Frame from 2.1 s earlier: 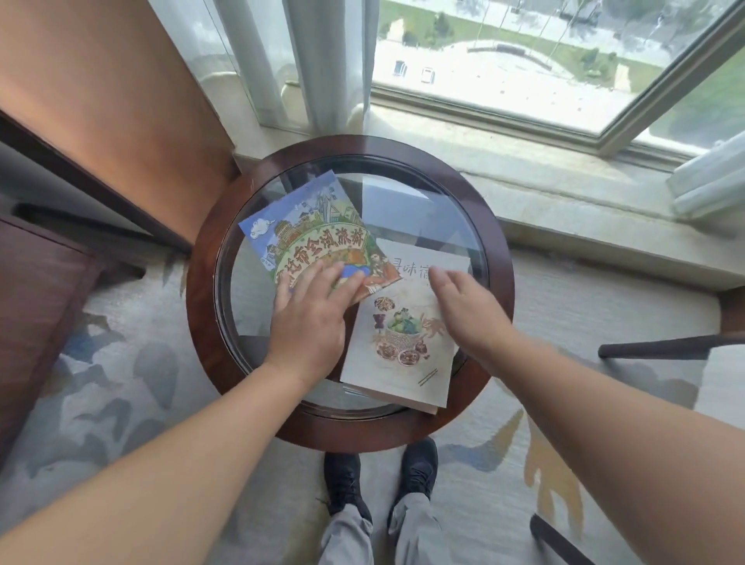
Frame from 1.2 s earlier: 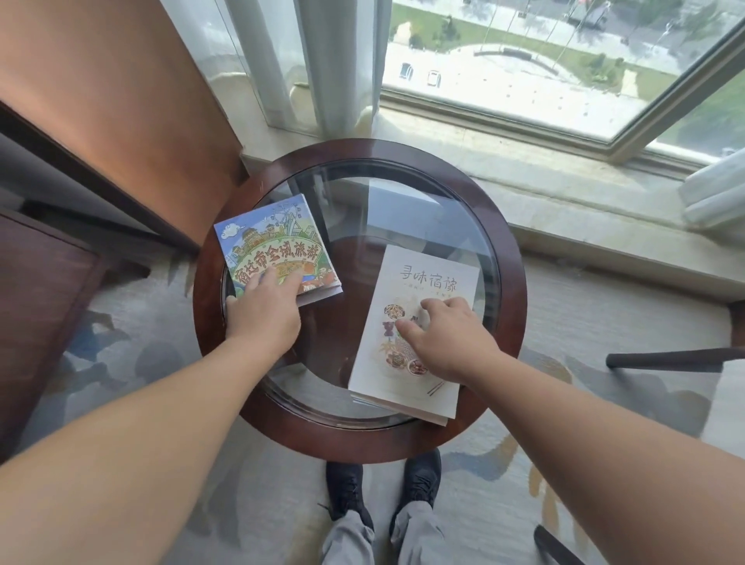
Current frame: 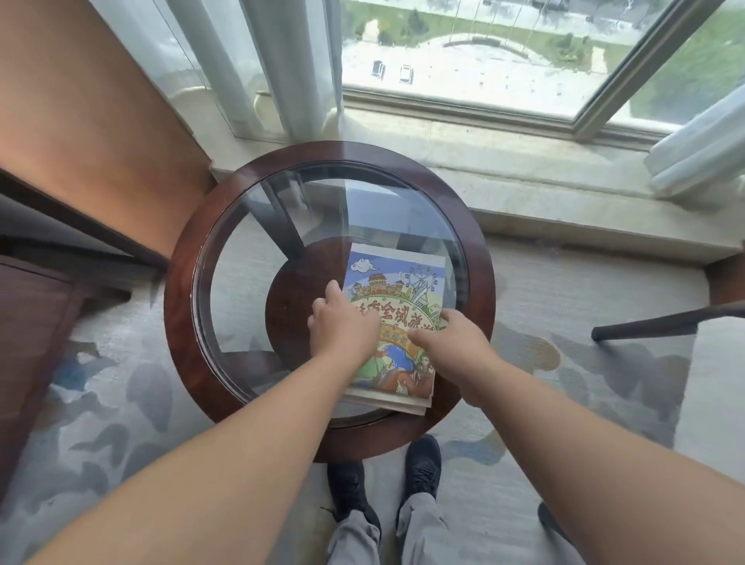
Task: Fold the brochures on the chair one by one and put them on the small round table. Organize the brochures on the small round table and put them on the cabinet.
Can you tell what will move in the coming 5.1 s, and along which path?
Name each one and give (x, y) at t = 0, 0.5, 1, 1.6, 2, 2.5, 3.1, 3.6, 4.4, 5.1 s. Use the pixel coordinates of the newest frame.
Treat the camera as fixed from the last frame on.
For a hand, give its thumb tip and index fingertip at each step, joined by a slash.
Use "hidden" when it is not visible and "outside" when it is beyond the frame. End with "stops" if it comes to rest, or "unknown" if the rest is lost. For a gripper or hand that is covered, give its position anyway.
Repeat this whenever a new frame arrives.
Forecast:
blue and green cartoon map brochure: (392, 324) (393, 331) (393, 323) outside hidden hidden hidden hidden hidden outside
stack of white booklets: (392, 333) (396, 331) (405, 330) hidden hidden hidden hidden hidden hidden outside
left hand: (368, 310)/(334, 285) (373, 312)/(349, 311) (371, 297)/(352, 291) unknown
right hand: (409, 329)/(424, 321) (417, 321)/(419, 328) (421, 295)/(420, 306) outside/(143, 88) unknown

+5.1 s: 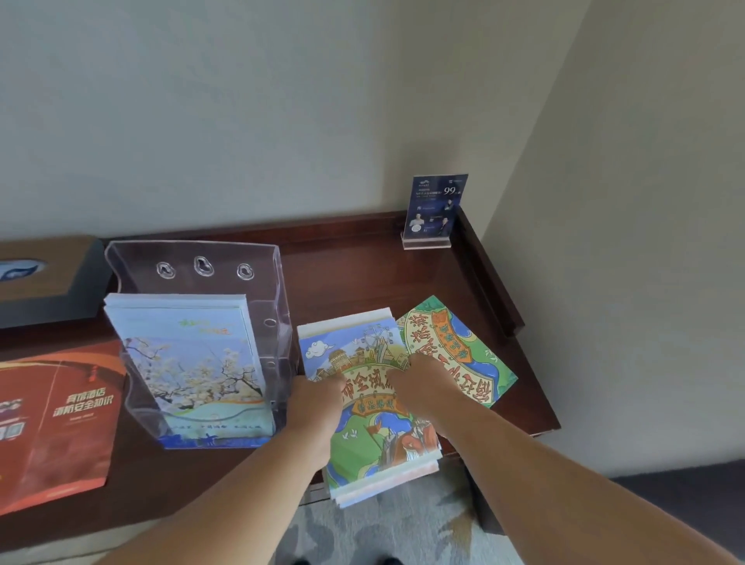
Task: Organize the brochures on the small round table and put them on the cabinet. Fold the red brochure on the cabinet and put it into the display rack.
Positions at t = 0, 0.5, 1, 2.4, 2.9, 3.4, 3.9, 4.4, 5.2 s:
blue and green cartoon map brochure: (368, 398) (376, 384) (377, 377) stops
stack of white booklets: (368, 404) (376, 389) stops
left hand: (338, 373)/(319, 382) (348, 357)/(323, 365) (348, 354)/(335, 361) (314, 381)/(314, 323) outside outside (28, 445)/(28, 412) (55, 437)/(19, 402) (55, 437)/(20, 401)
right hand: (394, 372)/(397, 381) (395, 359)/(415, 345) (406, 359)/(418, 354) (342, 347)/(341, 316) outside outside/(9, 406) (57, 437)/(76, 416) (44, 446)/(81, 412) (67, 447)/(103, 402)

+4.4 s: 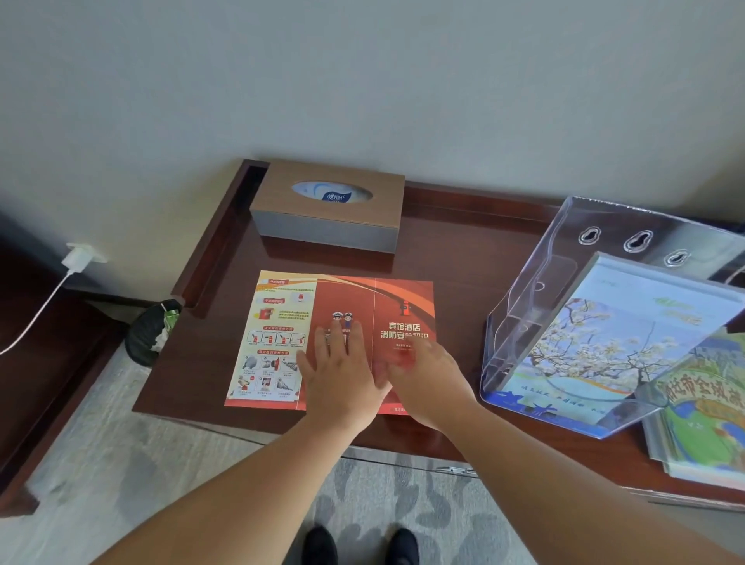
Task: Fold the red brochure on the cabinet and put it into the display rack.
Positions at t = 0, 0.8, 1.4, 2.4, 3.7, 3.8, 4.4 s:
red tri-fold brochure: (334, 341) (334, 341) (335, 346) (361, 285) (353, 361) stops
left hand: (391, 359)/(353, 316) (394, 359)/(354, 315) (380, 367)/(351, 321) (311, 250)/(329, 266) (332, 325)/(315, 299) (356, 328)/(344, 295) (381, 357)/(366, 319)
right hand: (396, 366)/(403, 342) (402, 372)/(413, 338) (393, 316)/(418, 313) (372, 253)/(368, 244) (384, 372)/(387, 331) (381, 368)/(388, 309) (383, 373)/(383, 296)

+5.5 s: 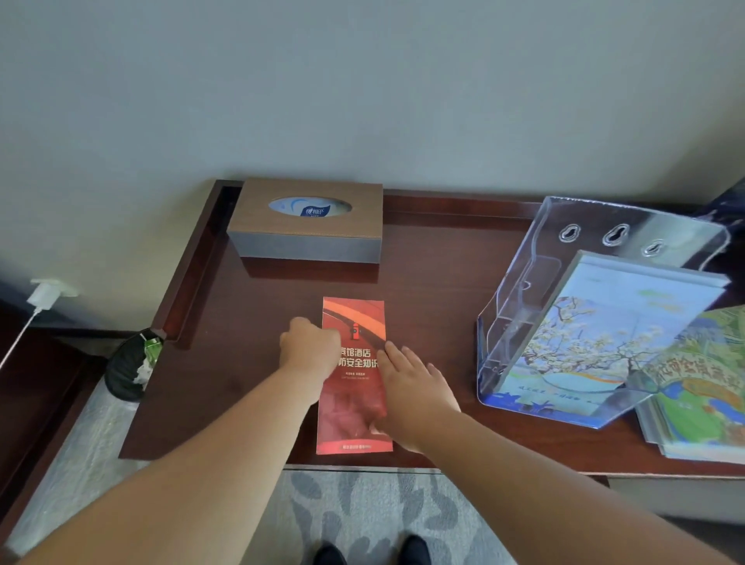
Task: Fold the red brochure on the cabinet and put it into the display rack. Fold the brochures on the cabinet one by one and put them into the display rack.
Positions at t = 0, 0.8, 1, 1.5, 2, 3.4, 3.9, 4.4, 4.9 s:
red tri-fold brochure: (353, 375) (552, 304) (674, 292) (652, 328) (597, 352) (591, 350) stops
left hand: (326, 339)/(320, 335) (519, 277)/(535, 274) (609, 261)/(621, 271) (605, 306)/(606, 326) (555, 319)/(552, 319) outside (743, 395)/(719, 365) outside/(702, 368) outside/(738, 359)
right hand: (367, 419)/(379, 340) (587, 316)/(590, 329) (712, 305)/(718, 321) (688, 336)/(677, 343) (650, 346)/(645, 350) outside outside outside outside

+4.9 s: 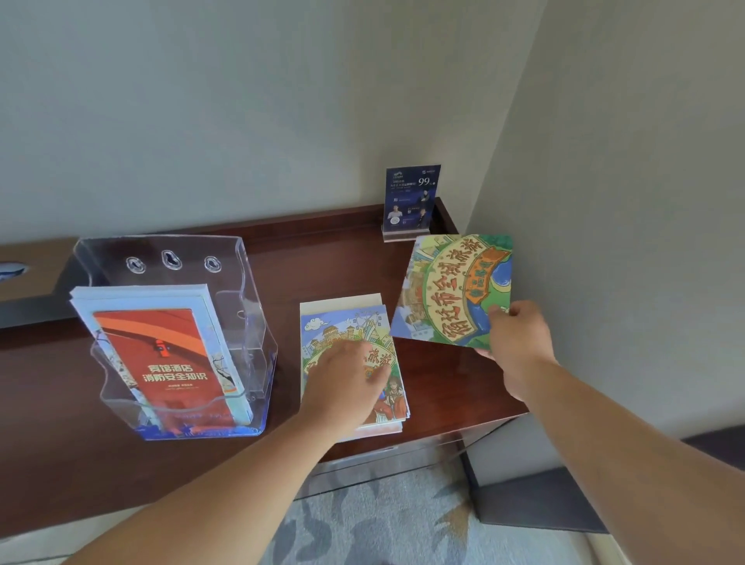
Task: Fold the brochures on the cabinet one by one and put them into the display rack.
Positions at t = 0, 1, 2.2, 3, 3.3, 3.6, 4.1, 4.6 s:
blue and green cartoon map brochure: (353, 367) (353, 367) (359, 390) (460, 317) (457, 327) (437, 347) (422, 362) (402, 362)
green cartoon brochure sleeve with large title: (454, 290) (384, 366) (344, 333) (347, 321) (346, 315) (346, 319) (354, 332) (366, 347)
left hand: (389, 359)/(372, 339) (354, 356)/(334, 322) (359, 330)/(365, 317) (363, 324)/(369, 313) (364, 318)/(368, 303) (363, 321)/(368, 304) (367, 341)/(376, 318) (380, 361)/(391, 337)
right hand: (494, 307)/(491, 317) (439, 364)/(431, 349) (392, 394)/(410, 397) (506, 342)/(505, 337) (503, 350)/(501, 344) (488, 352)/(482, 350) (467, 339)/(469, 332) (447, 322)/(452, 316)

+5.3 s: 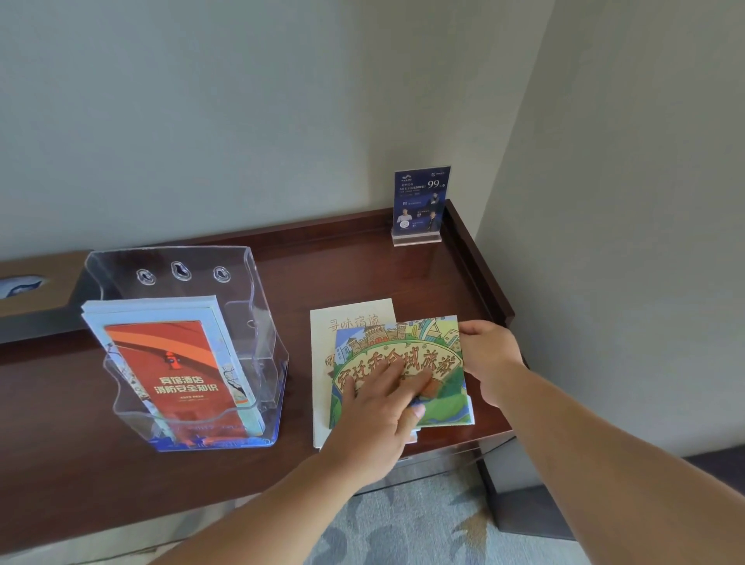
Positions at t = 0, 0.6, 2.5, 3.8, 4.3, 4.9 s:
green cartoon brochure sleeve with large title: (397, 370) (383, 380) (378, 378) (233, 298) (107, 331) (138, 369)
left hand: (418, 398)/(427, 366) (405, 430)/(389, 361) (418, 389)/(409, 341) (128, 250)/(125, 236) (30, 318)/(32, 289) (80, 326)/(82, 326)
right hand: (450, 334)/(444, 331) (434, 379)/(430, 354) (433, 381)/(430, 379) (328, 268)/(319, 271) (151, 257)/(149, 241) (188, 302)/(194, 295)

